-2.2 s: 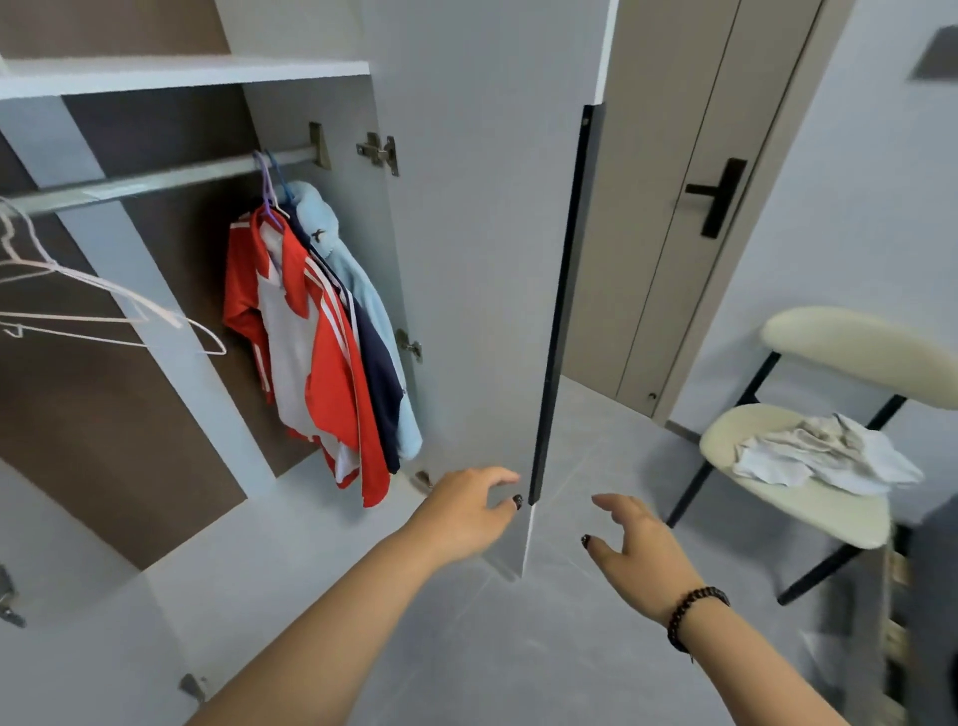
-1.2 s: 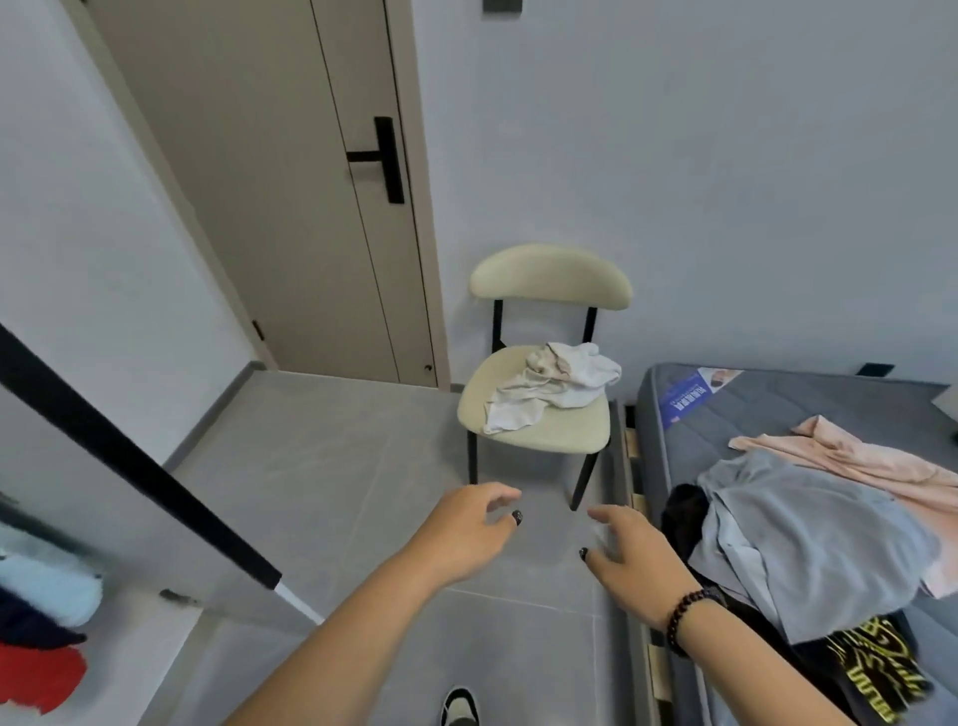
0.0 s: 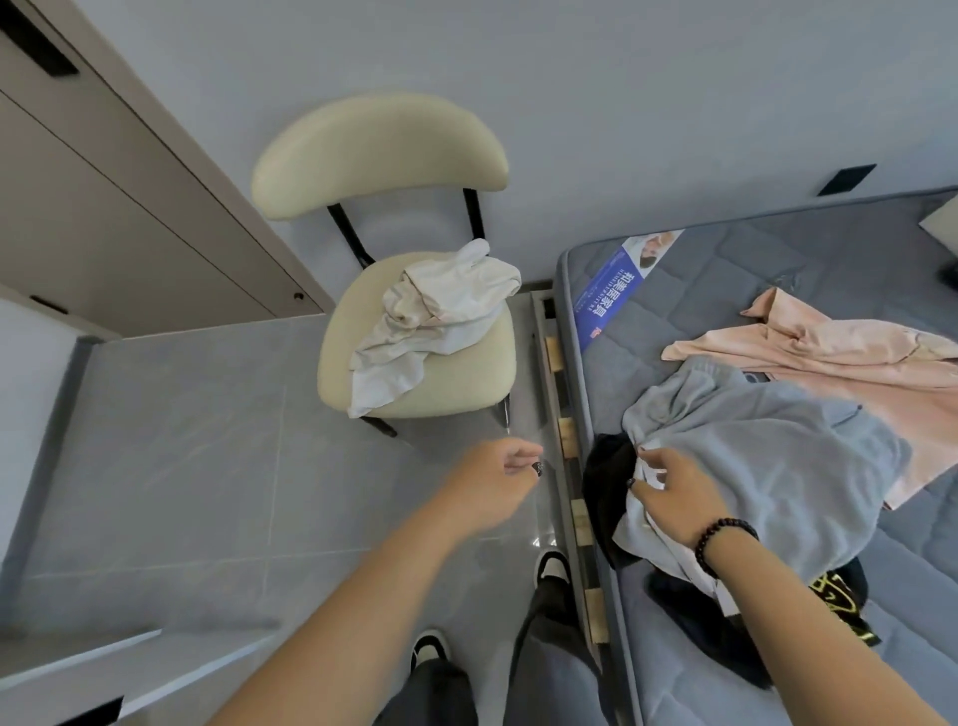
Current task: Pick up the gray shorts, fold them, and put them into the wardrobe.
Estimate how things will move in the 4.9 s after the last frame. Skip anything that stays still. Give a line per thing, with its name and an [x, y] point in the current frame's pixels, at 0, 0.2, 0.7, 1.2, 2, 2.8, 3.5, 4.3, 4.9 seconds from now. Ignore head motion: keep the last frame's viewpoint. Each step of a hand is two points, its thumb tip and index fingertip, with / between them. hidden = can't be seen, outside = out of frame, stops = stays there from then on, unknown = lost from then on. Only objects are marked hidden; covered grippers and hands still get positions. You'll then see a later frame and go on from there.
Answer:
gray shorts: [771, 464] [779, 449] [762, 457] [760, 409] [517, 353] outside hidden hidden hidden
left hand: [533, 472]/[543, 452] [575, 456]/[582, 442] [600, 444]/[605, 437] [601, 433]/[592, 408] [480, 320]/[496, 312] outside outside unknown
right hand: [631, 482]/[641, 454] [647, 461]/[651, 442] [660, 467]/[641, 441] [620, 393]/[614, 390] [544, 390]/[528, 319] [161, 661]/[184, 701] unknown

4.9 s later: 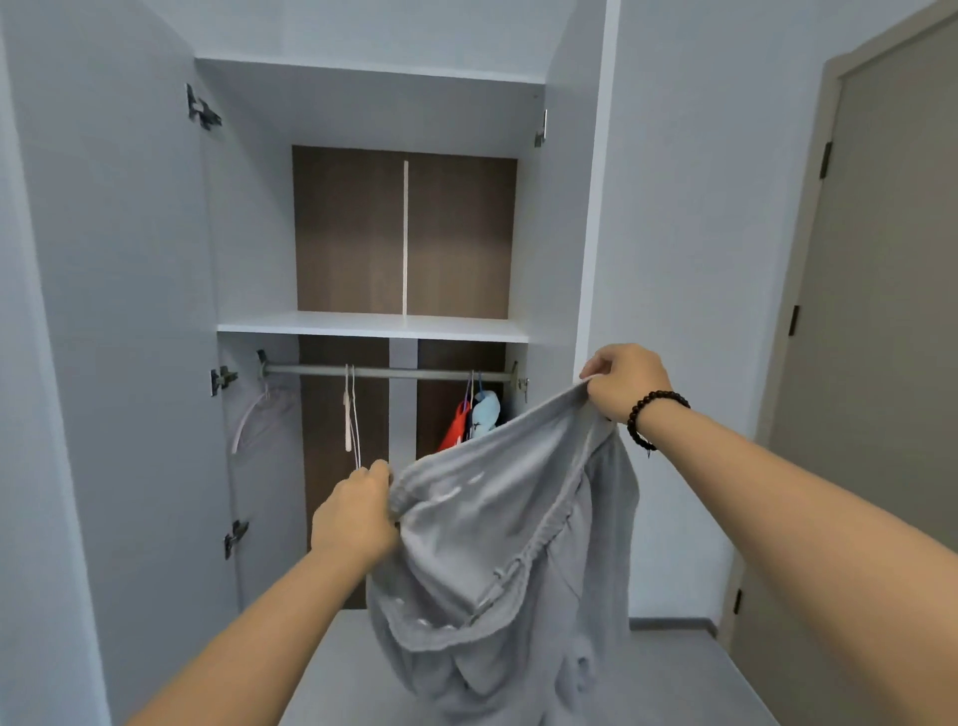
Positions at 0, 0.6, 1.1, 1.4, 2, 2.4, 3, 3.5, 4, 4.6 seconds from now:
gray shorts: [509, 561] [512, 526] [511, 505] [508, 499] [496, 503] [516, 500] [514, 517] [459, 565] [486, 606] [488, 558]
left hand: [387, 513]/[385, 491] [362, 433]/[385, 422] [379, 442]/[354, 436] [346, 372]/[342, 367] [326, 379]/[363, 375] [337, 382]/[385, 371] [327, 408]/[330, 409] [355, 414]/[309, 431] [428, 465]/[394, 471] [474, 395]/[503, 405]
right hand: [608, 381]/[582, 380] [659, 374]/[643, 373] [685, 377]/[639, 407] [701, 379]/[678, 407] [650, 398]/[681, 390] [663, 344]/[702, 357] [653, 338]/[718, 349] [624, 389]/[664, 394] [586, 439]/[589, 435] [504, 427]/[503, 423]

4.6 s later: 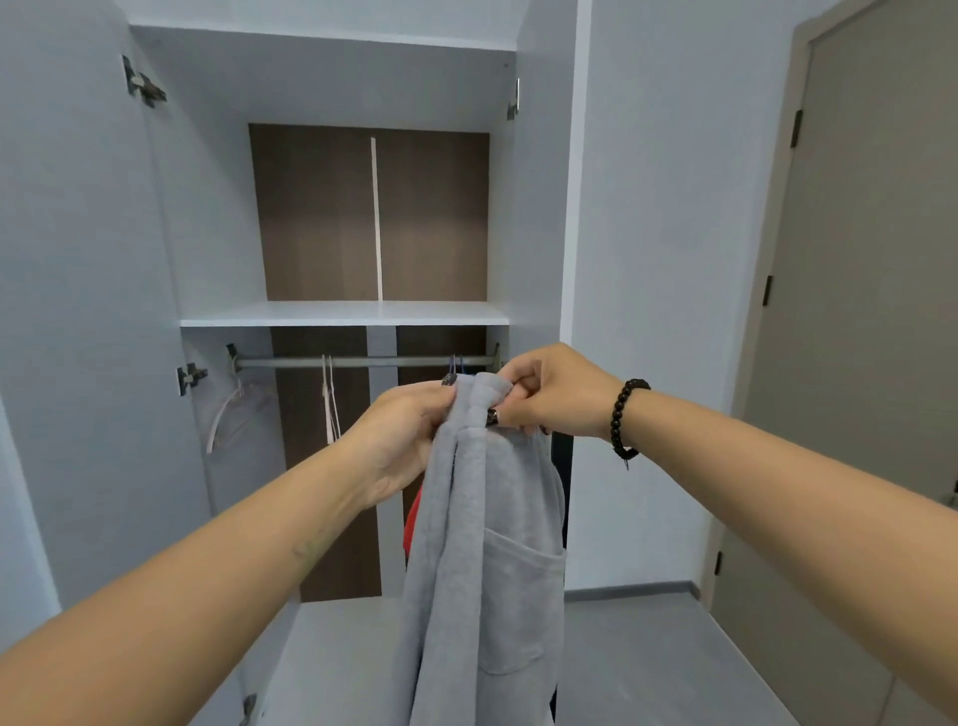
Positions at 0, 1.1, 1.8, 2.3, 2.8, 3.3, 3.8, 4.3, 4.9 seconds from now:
gray shorts: [482, 554] [414, 672] outside outside hidden outside outside outside outside
left hand: [459, 386]/[490, 395] [362, 595]/[362, 558] outside outside outside unknown
right hand: [492, 417]/[490, 413] [451, 587]/[502, 569] outside outside outside outside outside outside outside

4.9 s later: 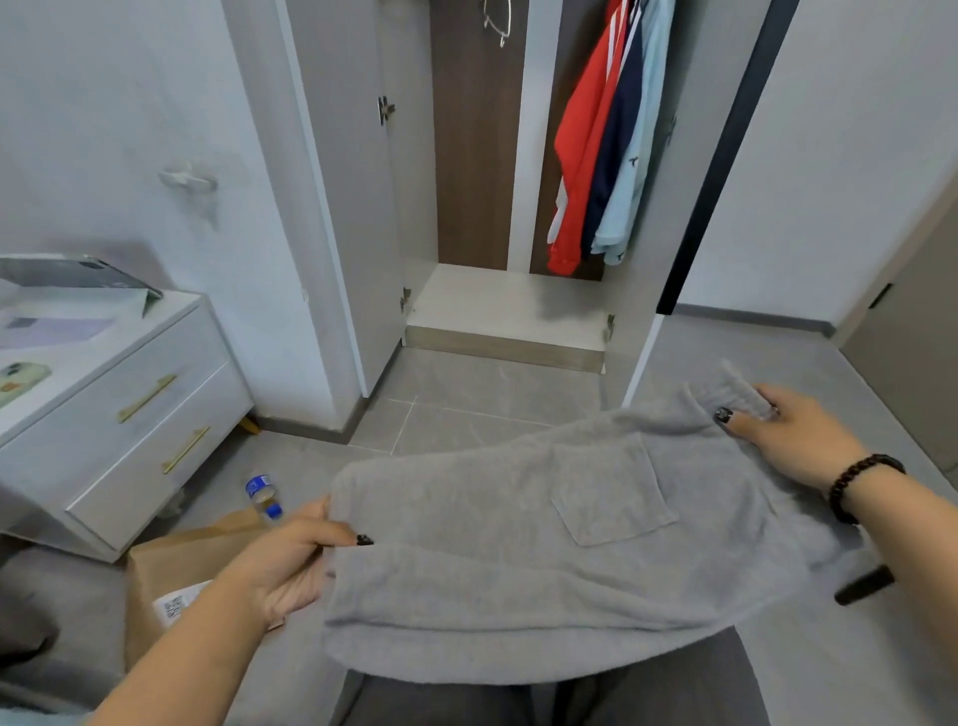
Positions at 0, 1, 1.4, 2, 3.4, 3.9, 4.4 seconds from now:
gray shorts: [561, 546] [440, 590] [452, 584] [432, 599] [444, 593] [468, 531] [484, 444]
left hand: [370, 560]/[402, 500] [391, 613]/[402, 594] [377, 662]/[406, 610] [380, 539]/[367, 553] [396, 535]/[376, 534] unknown
right hand: [718, 413]/[718, 411] [405, 626]/[404, 550] [486, 479]/[478, 486] [505, 548]/[515, 528] [509, 548]/[494, 558] [516, 480]/[512, 475] [518, 423]/[525, 410]

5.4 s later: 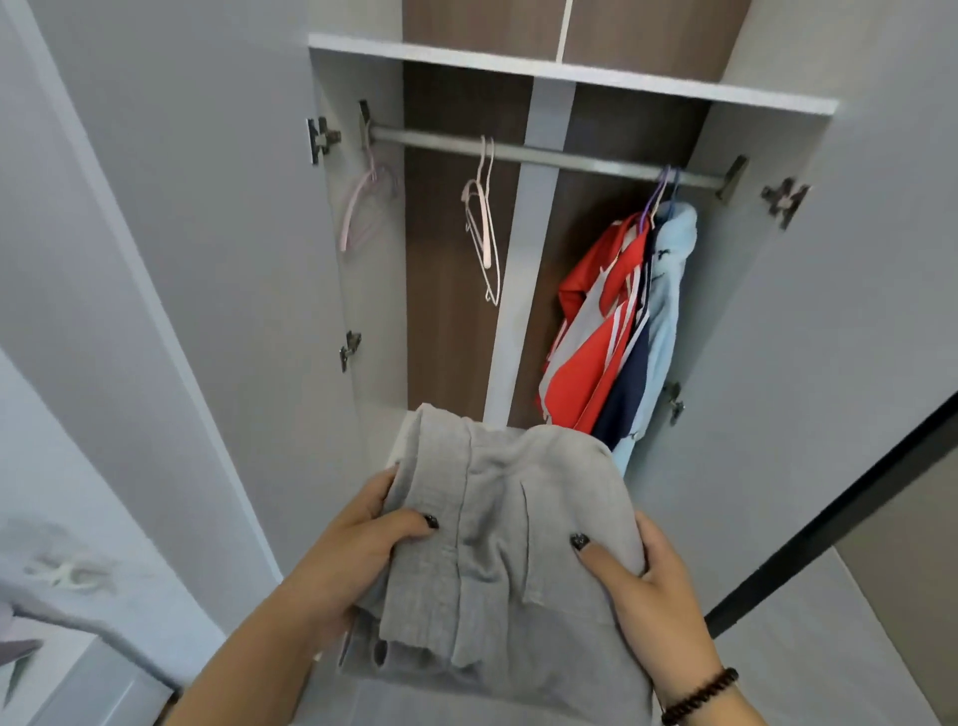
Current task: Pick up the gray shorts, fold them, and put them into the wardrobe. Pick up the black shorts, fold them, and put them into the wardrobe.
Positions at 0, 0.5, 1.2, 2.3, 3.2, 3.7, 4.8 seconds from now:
gray shorts: [506, 561] [625, 293] [705, 59] [715, 75] [720, 63] stops
left hand: [425, 520]/[433, 475] [595, 250]/[582, 191] outside [704, 51]/[672, 26] [744, 176]/[711, 186] outside unknown
right hand: [574, 540]/[594, 501] [707, 236]/[729, 193] outside [766, 63]/[767, 64] [791, 187]/[836, 138] outside unknown

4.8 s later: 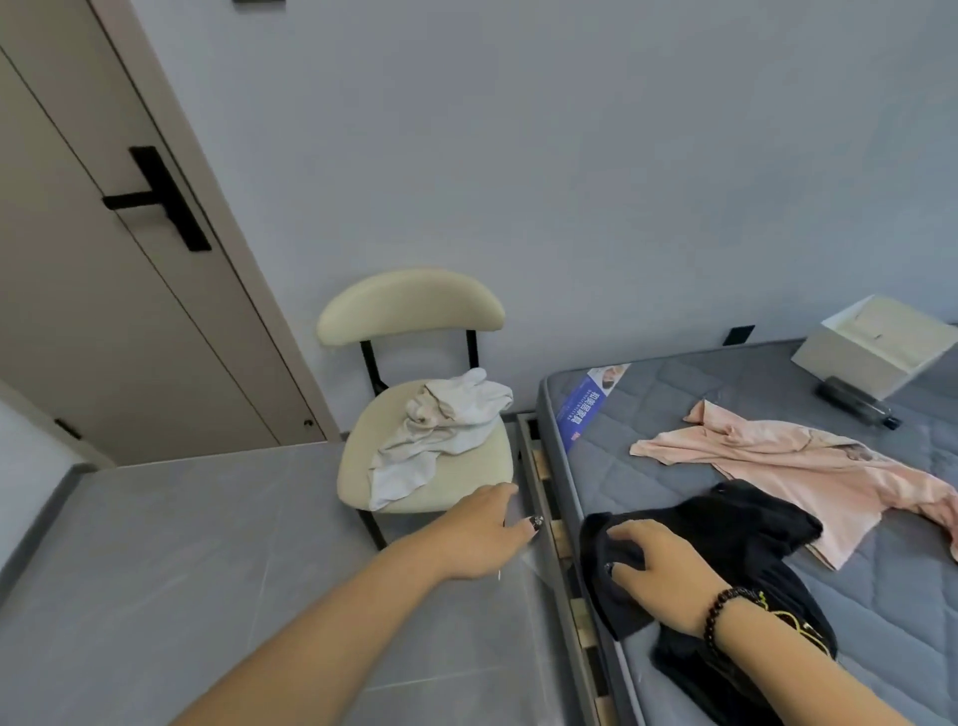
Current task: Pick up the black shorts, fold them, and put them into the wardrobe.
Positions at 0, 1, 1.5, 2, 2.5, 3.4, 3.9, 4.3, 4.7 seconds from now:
black shorts with yellow print: [733, 561] [722, 578] [709, 522] [618, 462] [349, 496] hidden hidden hidden hidden
left hand: [536, 514]/[514, 476] [642, 582]/[628, 575] [671, 584]/[646, 540] [582, 468]/[582, 460] [291, 407]/[305, 395] unknown
right hand: [608, 567]/[602, 531] [720, 639]/[711, 607] [669, 506]/[667, 507] [595, 404]/[597, 407] [380, 586]/[388, 475] outside unknown

